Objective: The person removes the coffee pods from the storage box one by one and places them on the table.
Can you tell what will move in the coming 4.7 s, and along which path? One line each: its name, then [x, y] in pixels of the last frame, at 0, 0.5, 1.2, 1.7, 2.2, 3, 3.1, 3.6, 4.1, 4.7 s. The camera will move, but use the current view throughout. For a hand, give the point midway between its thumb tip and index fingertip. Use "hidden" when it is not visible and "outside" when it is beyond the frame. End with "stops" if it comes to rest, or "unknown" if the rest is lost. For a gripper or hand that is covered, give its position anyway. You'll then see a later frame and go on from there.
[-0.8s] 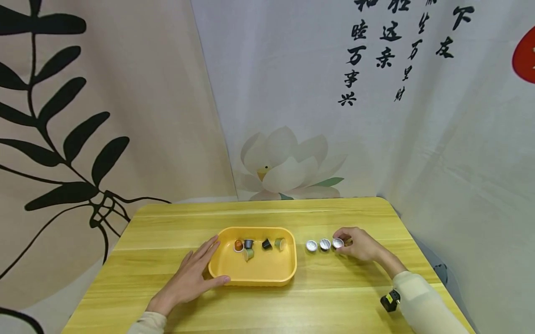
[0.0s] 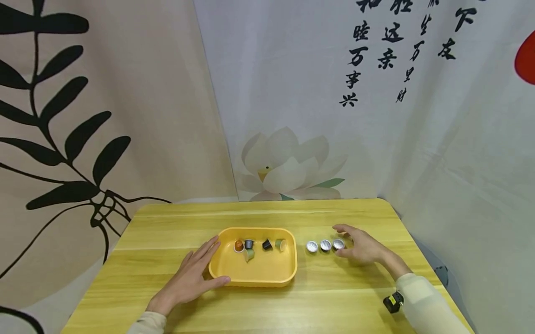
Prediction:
right hand: [329, 239] [324, 231] [296, 226] [269, 232] [251, 243] [241, 253] [241, 255] [239, 257] [244, 261] [245, 263]

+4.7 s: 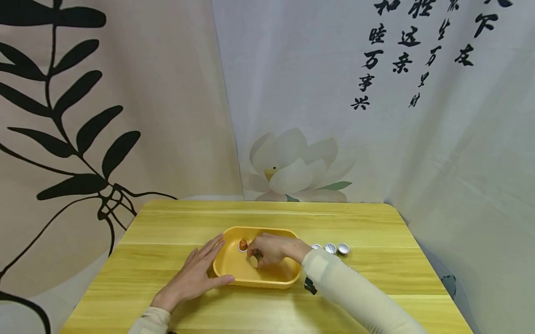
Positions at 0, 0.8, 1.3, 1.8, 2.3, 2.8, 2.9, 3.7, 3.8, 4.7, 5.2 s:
light green coffee pod: [255, 260] [259, 253] [273, 245] [292, 240] [313, 237] [329, 236] [332, 236] [360, 239] [362, 239] [361, 248] [359, 249]
right hand: [249, 263] [253, 255] [265, 248] [284, 242] [305, 239] [320, 239] [323, 239] [350, 238] [353, 239] [352, 249] [351, 250]

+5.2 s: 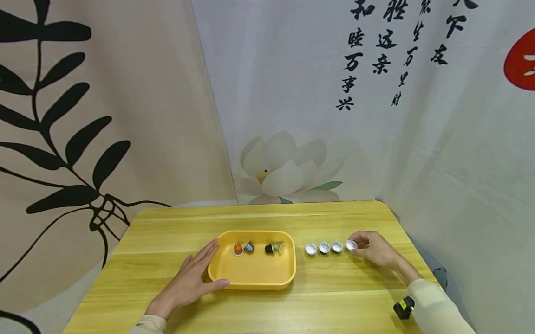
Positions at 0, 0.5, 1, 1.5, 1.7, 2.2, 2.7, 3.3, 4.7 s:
right hand: [343, 248] [343, 249] [342, 247] [342, 243] [343, 241] [340, 233] [322, 228] [298, 229] [261, 249]

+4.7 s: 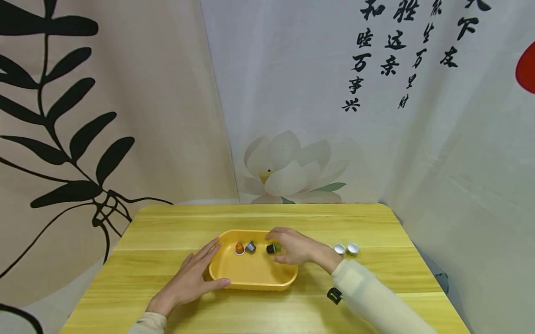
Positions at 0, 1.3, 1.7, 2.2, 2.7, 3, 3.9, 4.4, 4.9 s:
black coffee pod: [271, 249] [270, 255] [269, 257] [268, 252] [269, 246] [276, 243] [316, 249] [320, 263] [318, 265]
right hand: [263, 249] [263, 258] [261, 261] [260, 253] [262, 250] [269, 246] [308, 251] [311, 263] [310, 268]

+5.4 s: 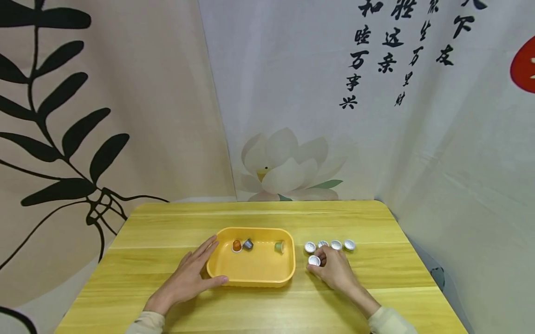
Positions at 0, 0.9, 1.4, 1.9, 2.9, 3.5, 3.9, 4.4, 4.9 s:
right hand: [306, 264] [305, 263] [306, 265] [308, 260] [277, 250] [270, 251] [269, 252] stops

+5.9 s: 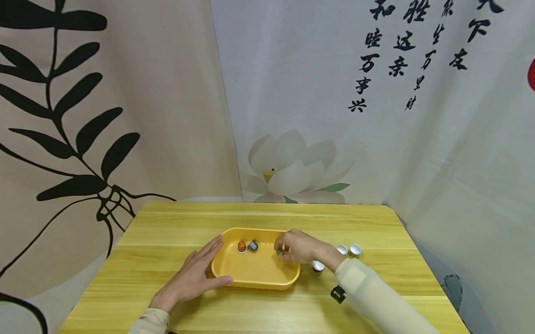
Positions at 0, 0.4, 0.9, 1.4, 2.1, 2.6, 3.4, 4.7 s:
light green coffee pod: [281, 252] [281, 248] [283, 244] [289, 241] [305, 240] [316, 242] [327, 247] [339, 256]
right hand: [273, 253] [273, 249] [274, 245] [280, 241] [296, 238] [306, 240] [317, 244] [329, 256]

